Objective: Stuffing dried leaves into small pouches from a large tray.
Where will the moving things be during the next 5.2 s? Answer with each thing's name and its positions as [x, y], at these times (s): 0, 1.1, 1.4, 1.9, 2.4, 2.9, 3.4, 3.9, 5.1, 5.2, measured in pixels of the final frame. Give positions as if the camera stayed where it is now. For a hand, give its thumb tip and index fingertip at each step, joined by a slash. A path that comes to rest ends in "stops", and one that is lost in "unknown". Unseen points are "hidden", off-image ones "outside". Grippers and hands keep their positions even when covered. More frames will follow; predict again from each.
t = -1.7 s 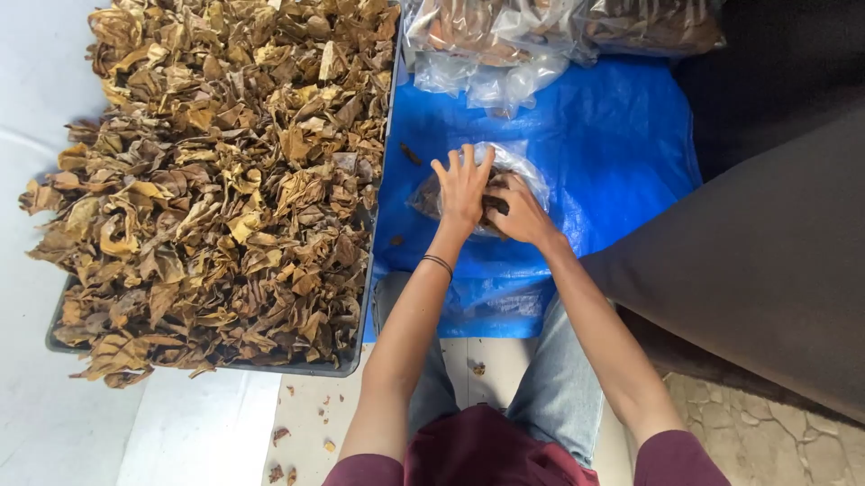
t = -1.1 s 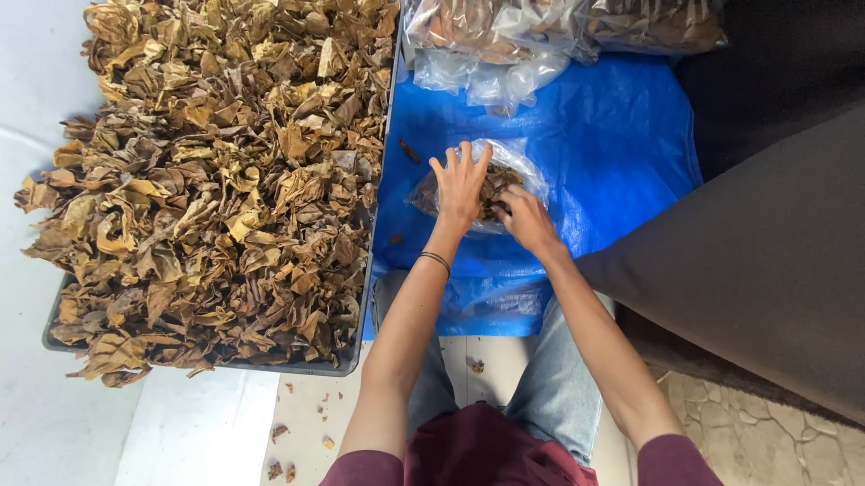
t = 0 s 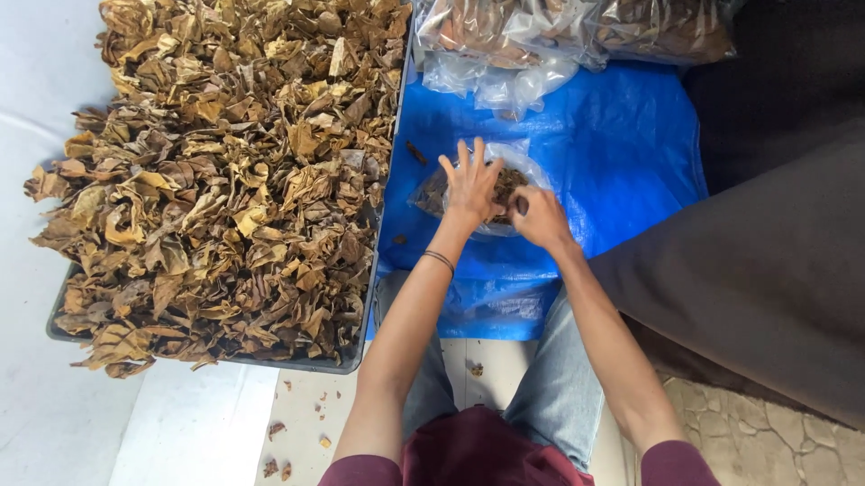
large bunch of dried brown leaves: hidden hidden hidden [149, 122] [156, 122] [159, 107] [161, 93] [159, 56] [397, 23] [430, 30]
left hand: [500, 211]/[494, 164] [311, 55]/[279, 11] [164, 89]/[117, 46] [132, 159]/[75, 110] [126, 163]/[112, 138] [159, 155]/[107, 103] [128, 132]/[118, 129] [101, 62]/[104, 63] unknown
right hand: [512, 211]/[511, 208] [382, 62]/[371, 32] [260, 74]/[241, 40] [191, 123]/[175, 68] [213, 113]/[196, 98] [186, 88]/[172, 69] [200, 74]/[187, 57] [207, 55]/[210, 25] [424, 21]/[441, 7] [450, 32]/[466, 20]

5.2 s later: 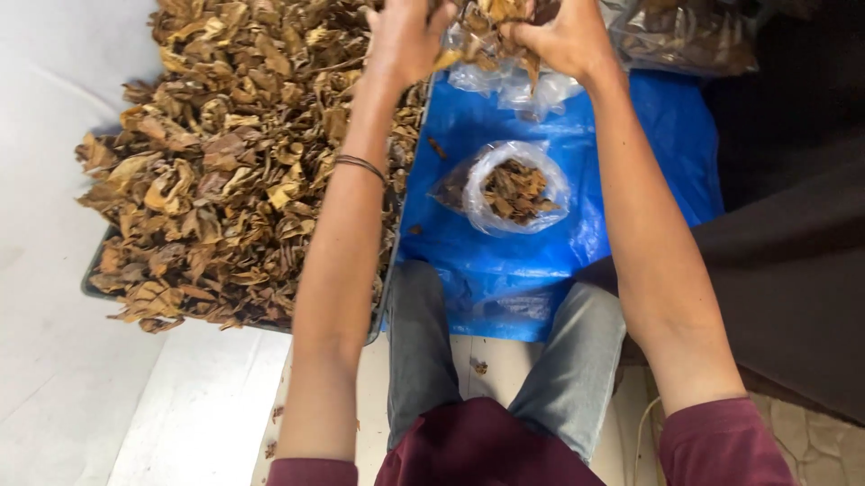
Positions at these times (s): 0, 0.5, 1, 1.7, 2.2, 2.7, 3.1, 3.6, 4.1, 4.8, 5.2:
large bunch of dried brown leaves: [489, 32] [557, 100] [538, 182] [520, 191] [511, 190] [516, 191] [505, 189] [502, 185] [511, 191] hidden hidden
left hand: [450, 8]/[449, 4] [526, 92]/[524, 79] [530, 180]/[523, 169] [523, 183]/[516, 154] [508, 199]/[494, 149] [500, 194]/[492, 148] [483, 186]/[485, 145] [498, 177]/[486, 149] [488, 179]/[491, 148] [504, 166]/[481, 124] [492, 174]/[463, 143]
right hand: [508, 35]/[525, 24] [573, 115]/[588, 111] [549, 187]/[561, 180] [521, 195]/[520, 185] [525, 200]/[522, 179] [532, 225]/[545, 222] [524, 200]/[523, 192] [515, 190]/[509, 189] [550, 194]/[554, 185] [559, 182]/[561, 183] [566, 178]/[568, 181]

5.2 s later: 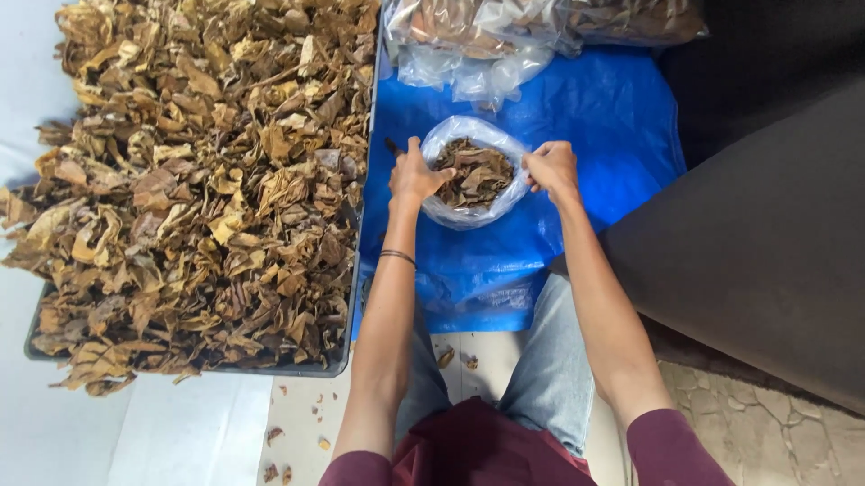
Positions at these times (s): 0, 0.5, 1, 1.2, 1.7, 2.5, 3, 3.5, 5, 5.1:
left hand: [449, 170]/[414, 140] [438, 177]/[418, 157] [428, 166]/[420, 156] [420, 164]/[417, 156] [416, 163]/[418, 151] [415, 163]/[417, 148] [441, 176]/[388, 158] [452, 206]/[431, 202] [444, 201]/[434, 194] [441, 202]/[432, 195]
right hand: [526, 165]/[528, 168] [480, 175]/[480, 149] [452, 193]/[435, 173] [455, 197]/[432, 178] [452, 190]/[435, 166] [468, 204]/[456, 192] [464, 186]/[461, 192] [460, 182]/[460, 189] [470, 181]/[468, 179] [467, 188]/[461, 178]

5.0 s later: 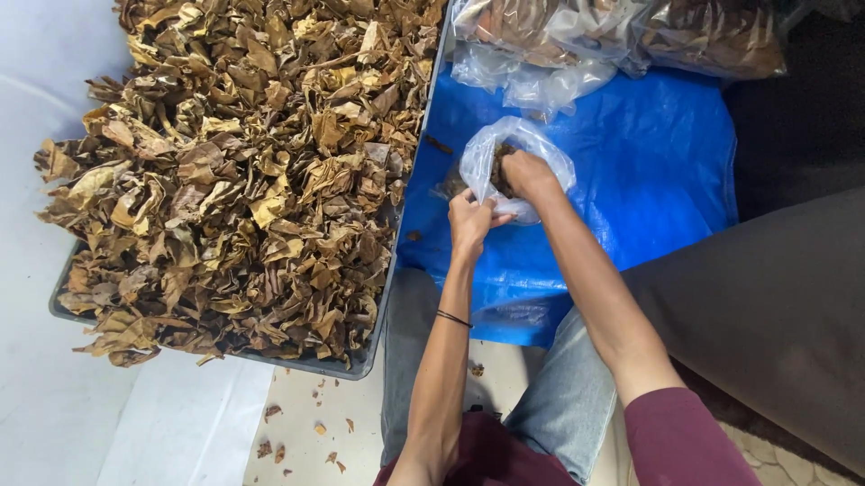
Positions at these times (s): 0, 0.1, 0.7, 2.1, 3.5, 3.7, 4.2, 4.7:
left hand: [489, 196]/[478, 187] [486, 196]/[475, 187] [486, 197]/[472, 188] [480, 193]/[466, 183] [499, 204]/[485, 195] [498, 211]/[477, 198] [499, 214]/[476, 204] [506, 208]/[474, 209]
right hand: [513, 179]/[510, 176] [511, 186]/[505, 175] [526, 201]/[520, 193] [493, 182]/[488, 185] [502, 198]/[489, 171] [501, 198]/[491, 169] [498, 201]/[496, 187] [505, 184]/[501, 173]

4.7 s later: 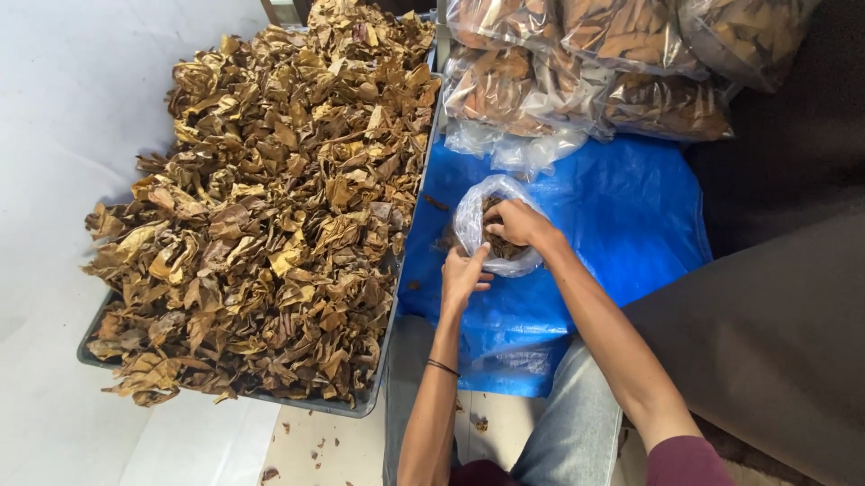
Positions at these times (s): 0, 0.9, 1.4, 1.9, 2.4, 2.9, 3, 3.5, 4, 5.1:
handful of dried brown leaves: hidden hidden hidden hidden [180, 206] [177, 187] [177, 180] [217, 165] [214, 157] [510, 208]
handful of dried brown leaves: hidden hidden hidden hidden hidden [261, 160] [258, 158] [261, 125] [324, 101] [521, 197]
left hand: [489, 247]/[464, 251] [479, 136]/[458, 115] [285, 138]/[256, 96] [194, 177]/[168, 146] [210, 215]/[198, 197] [206, 201]/[185, 173] [204, 192]/[179, 165] [240, 177]/[223, 153] [228, 166]/[219, 143] [517, 214]/[512, 186]
right hand: [489, 229]/[486, 221] [493, 145]/[490, 137] [393, 127]/[390, 108] [282, 161]/[274, 134] [255, 184]/[245, 134] [262, 173]/[254, 151] [263, 167]/[254, 151] [267, 137]/[254, 117] [329, 110]/[318, 85] [528, 202]/[520, 193]

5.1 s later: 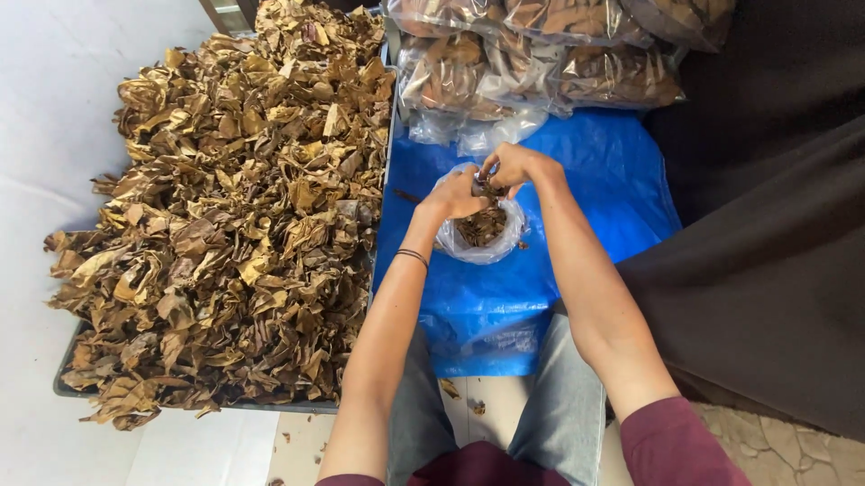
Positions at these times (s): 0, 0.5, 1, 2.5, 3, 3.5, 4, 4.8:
small clump of dried golden leaves: hidden hidden hidden hidden [173, 167] [182, 171] [156, 153] [244, 79]
small clump of dried brown leaves: hidden hidden hidden hidden [274, 93] [274, 91] [259, 78] [359, 86]
left hand: [484, 201]/[476, 172] [470, 200]/[469, 187] [478, 205]/[477, 202] [141, 158]/[108, 131] [196, 182]/[172, 150] [192, 185]/[194, 172] [151, 170]/[161, 141] [238, 89]/[239, 62]
right hand: [493, 187]/[484, 179] [489, 193]/[485, 178] [489, 188]/[486, 177] [251, 131]/[236, 66] [267, 115]/[270, 89] [272, 104]/[268, 94] [267, 87]/[250, 76] [360, 76]/[360, 69]

